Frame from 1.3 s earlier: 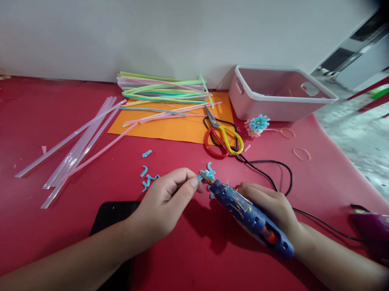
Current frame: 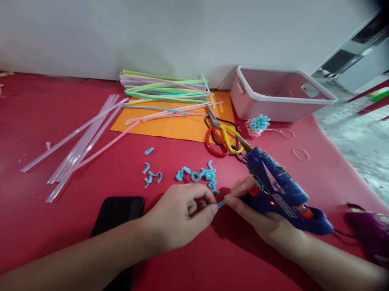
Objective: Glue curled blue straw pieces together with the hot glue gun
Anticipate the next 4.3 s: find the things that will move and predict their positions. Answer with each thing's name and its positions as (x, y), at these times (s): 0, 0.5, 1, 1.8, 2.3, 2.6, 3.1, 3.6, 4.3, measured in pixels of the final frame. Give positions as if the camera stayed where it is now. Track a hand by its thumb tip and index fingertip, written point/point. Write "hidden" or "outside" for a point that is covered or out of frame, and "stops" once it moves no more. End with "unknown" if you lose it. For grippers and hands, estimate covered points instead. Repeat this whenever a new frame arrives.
blue hot glue gun: (280, 188) (287, 192) (276, 207) (249, 210) (250, 212) (250, 212) (252, 211) (250, 213) (253, 216)
curled blue straw piece: (221, 204) (221, 202) (203, 174) stops
left hand: (216, 208)/(212, 217) (218, 205)/(211, 212) (205, 181)/(196, 188) (206, 180)/(195, 184) (206, 178)/(197, 184) (205, 178)/(198, 183) (204, 176)/(196, 182) stops
right hand: (228, 196)/(235, 202) (231, 195)/(242, 197) (241, 202)/(246, 205) (233, 216)/(238, 210) (235, 213)/(239, 212) (236, 214)/(240, 213) (235, 213)/(242, 211) (236, 215)/(240, 213) (238, 216)/(241, 213)

